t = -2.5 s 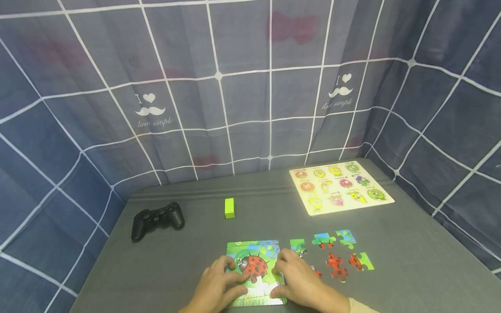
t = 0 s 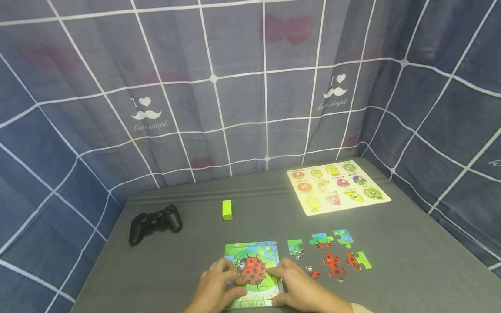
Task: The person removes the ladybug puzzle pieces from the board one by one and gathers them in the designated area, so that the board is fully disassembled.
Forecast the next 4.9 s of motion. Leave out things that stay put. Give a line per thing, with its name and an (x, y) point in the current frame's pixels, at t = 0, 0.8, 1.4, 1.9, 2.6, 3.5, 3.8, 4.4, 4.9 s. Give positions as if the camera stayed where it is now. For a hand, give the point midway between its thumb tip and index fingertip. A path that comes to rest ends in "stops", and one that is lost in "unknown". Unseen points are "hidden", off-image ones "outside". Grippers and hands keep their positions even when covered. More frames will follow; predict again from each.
light green corner puzzle piece: (270, 294) (270, 292) (366, 274) (382, 289) (373, 288) (377, 289) stops
right hand: (266, 291) (267, 292) (366, 278) (386, 295) (379, 292) (385, 297) stops

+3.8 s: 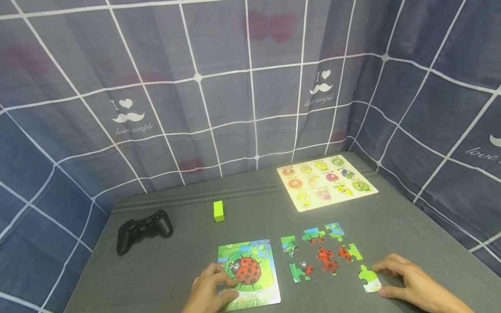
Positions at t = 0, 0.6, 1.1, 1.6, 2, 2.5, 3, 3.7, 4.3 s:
right hand: (376, 286) (378, 286) (376, 285) (298, 284) (249, 295) (249, 300) stops

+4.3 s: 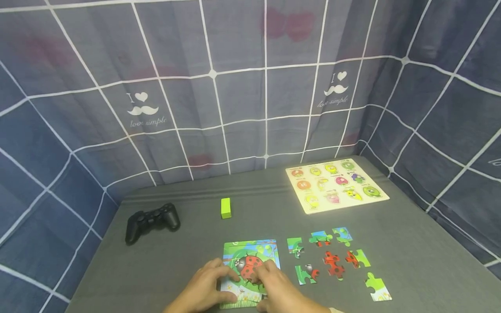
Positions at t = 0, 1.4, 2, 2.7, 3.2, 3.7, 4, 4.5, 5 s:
green and white edge puzzle piece: (250, 296) (350, 301) (347, 299) (347, 299) (347, 299) (344, 300) (350, 297) stops
right hand: (254, 301) (354, 300) (354, 300) (353, 300) (352, 300) (336, 293) (273, 293) (245, 301) (243, 306)

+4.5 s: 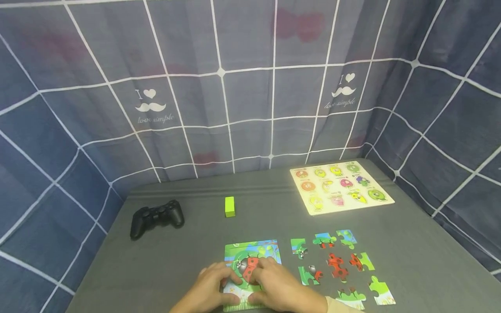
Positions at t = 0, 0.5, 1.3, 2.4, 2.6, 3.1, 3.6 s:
green and white corner puzzle piece: (233, 292) (233, 292) (234, 297) (234, 294) (252, 290) (327, 304) hidden
right hand: (247, 300) (245, 305) (242, 303) (232, 290) (248, 287) (325, 308) unknown

